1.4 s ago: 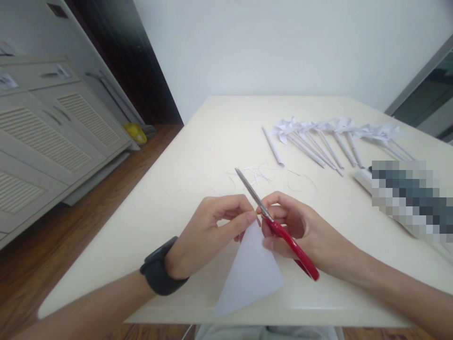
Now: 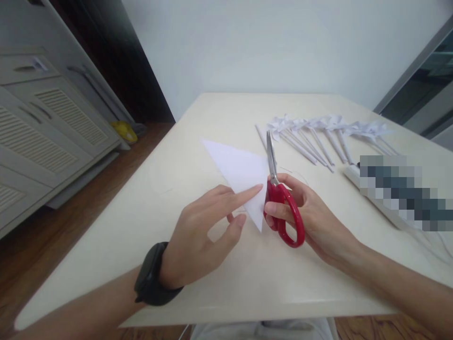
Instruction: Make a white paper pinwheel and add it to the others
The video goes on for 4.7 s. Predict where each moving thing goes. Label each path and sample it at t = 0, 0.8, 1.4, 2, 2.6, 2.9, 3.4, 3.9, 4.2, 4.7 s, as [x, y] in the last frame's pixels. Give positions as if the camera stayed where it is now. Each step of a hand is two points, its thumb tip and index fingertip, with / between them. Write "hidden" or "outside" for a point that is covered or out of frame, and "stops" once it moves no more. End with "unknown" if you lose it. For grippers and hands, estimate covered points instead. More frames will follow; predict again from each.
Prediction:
red-handled scissors: [276, 191] [274, 197] [289, 180] [285, 184] [287, 183] [286, 182] [287, 184] [281, 190] [285, 169] [278, 190]
white paper square: [244, 174] [241, 167] [255, 182] [255, 186] [258, 185] [258, 183] [252, 177] [244, 183] [240, 183] [243, 192]
left hand: [240, 215]/[262, 188] [247, 209]/[253, 186] [252, 216]/[252, 207] [254, 211]/[244, 191] [252, 203]/[248, 177] [247, 198]/[248, 176] [232, 184]/[242, 177] [241, 190]/[242, 185] [239, 190]/[240, 181] [241, 191]/[243, 185]
right hand: [267, 211]/[273, 187] [263, 216]/[270, 193] [280, 192]/[282, 177] [272, 197]/[279, 181] [275, 195]/[282, 177] [275, 196]/[280, 178] [274, 196]/[280, 178] [269, 202]/[274, 186] [283, 179]/[283, 165] [283, 194]/[272, 189]

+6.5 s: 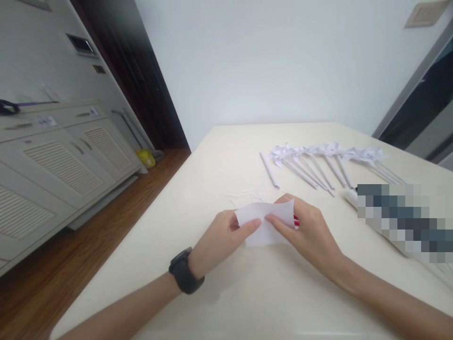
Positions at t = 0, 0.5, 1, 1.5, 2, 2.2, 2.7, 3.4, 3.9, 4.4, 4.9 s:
white paper square: [265, 224] [264, 220] [256, 218] [257, 217] [265, 222] [267, 219] [271, 216] [271, 215] [270, 216] [274, 218] [279, 227]
left hand: [261, 220]/[267, 222] [271, 216]/[276, 219] [260, 215]/[271, 207] [265, 225]/[268, 205] [267, 238]/[271, 219] [267, 239]/[275, 228] [266, 247]/[267, 240] [267, 239]/[267, 236] [267, 235]/[268, 226] [266, 234]/[265, 227] [265, 244]/[260, 243]
right hand: [273, 216]/[275, 217] [277, 214]/[261, 199] [269, 242]/[253, 205] [267, 237]/[257, 197] [270, 231]/[278, 232] [273, 227]/[278, 229] [273, 226]/[284, 225] [273, 228]/[284, 223] [274, 228]/[279, 225] [278, 213]/[283, 222] [276, 216]/[283, 222]

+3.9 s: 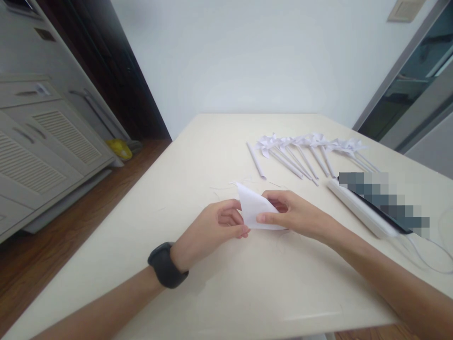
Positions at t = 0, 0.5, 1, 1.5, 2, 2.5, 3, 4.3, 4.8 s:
white paper square: [255, 208] [259, 210] [264, 219] [267, 234] [273, 246] [271, 246] [252, 206] [246, 177] [247, 210]
left hand: [252, 228]/[254, 218] [250, 227]/[250, 220] [250, 237]/[245, 237] [250, 248]/[248, 251] [254, 265]/[255, 261] [252, 262]/[257, 257] [242, 227]/[242, 227] [230, 197]/[230, 192] [219, 196]/[232, 196]
right hand: [259, 220]/[264, 217] [263, 204]/[268, 213] [261, 207]/[269, 214] [258, 211]/[265, 221] [258, 218]/[268, 221] [262, 202]/[262, 219] [260, 212]/[272, 224] [271, 187]/[276, 204] [277, 179]/[282, 218]

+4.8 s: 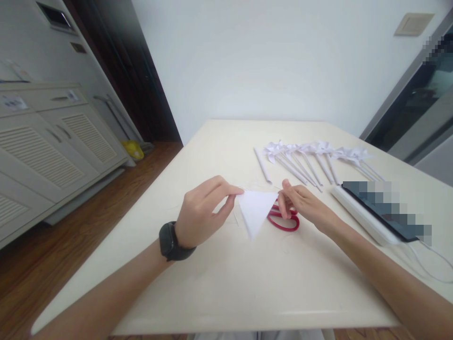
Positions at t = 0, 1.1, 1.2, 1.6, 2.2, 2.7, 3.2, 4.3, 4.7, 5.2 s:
white paper square: [256, 210] [251, 203] [251, 204] [253, 209] [246, 208] [253, 220] [267, 225] [274, 207] [278, 199] [248, 196]
left hand: [232, 195]/[243, 196] [244, 195]/[240, 196] [244, 196]/[240, 197] [247, 198]/[243, 200] [242, 193]/[239, 198] [256, 215]/[255, 216] [261, 228]/[260, 230] [249, 204]/[255, 202] [249, 194]/[254, 194] [244, 192]/[239, 197]
right hand: [283, 183]/[286, 219] [274, 196]/[277, 203] [271, 202]/[272, 205] [268, 203]/[276, 212] [272, 196]/[270, 210] [262, 214]/[272, 222] [266, 205]/[271, 213] [281, 189]/[283, 195] [293, 180]/[294, 186] [269, 201]/[273, 207]

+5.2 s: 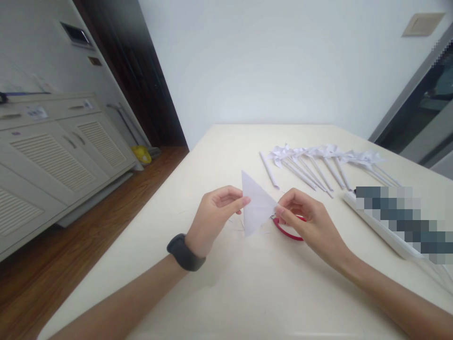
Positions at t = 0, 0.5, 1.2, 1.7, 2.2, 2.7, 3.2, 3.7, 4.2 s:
white paper square: [256, 203] [269, 238] [274, 237] [273, 246] [275, 243] [271, 244] [271, 238] [291, 208] [276, 228]
left hand: [252, 198]/[247, 204] [268, 225]/[266, 228] [267, 226]/[265, 236] [267, 235]/[264, 242] [266, 232]/[264, 240] [268, 230]/[262, 237] [267, 226]/[263, 232] [253, 212]/[252, 218] [266, 219]/[264, 223]
right hand: [279, 208]/[282, 214] [269, 218]/[278, 226] [267, 226]/[268, 227] [293, 197]/[297, 205] [268, 233]/[268, 233] [284, 208]/[288, 216] [269, 221]/[274, 225] [294, 190]/[294, 196] [275, 212]/[280, 220]

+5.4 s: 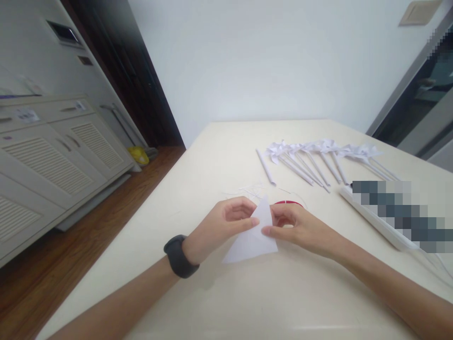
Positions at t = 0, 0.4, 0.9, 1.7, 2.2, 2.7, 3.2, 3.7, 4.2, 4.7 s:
red-handled scissors: [283, 203] [283, 203] [283, 203] [283, 203] [275, 214] [274, 203] [267, 209] [262, 215] [269, 201] [249, 223]
white paper square: [255, 238] [255, 203] [259, 198] [239, 185] [223, 182] [213, 180] [212, 182] [209, 184] stops
left hand: [261, 219]/[260, 217] [248, 207]/[250, 209] [245, 202]/[251, 188] [255, 215]/[256, 206] [250, 205]/[250, 205] [244, 201]/[242, 214] [241, 200]/[237, 219] [241, 201]/[237, 223] [238, 199]/[232, 224] [239, 202]/[238, 219]
right hand: [266, 229]/[283, 233] [272, 203]/[274, 211] [278, 197]/[283, 212] [280, 210]/[278, 207] [283, 222]/[283, 214] [279, 212]/[274, 201] [286, 217]/[263, 217] [283, 226]/[258, 226] [301, 205]/[264, 213] [258, 240]/[244, 234]

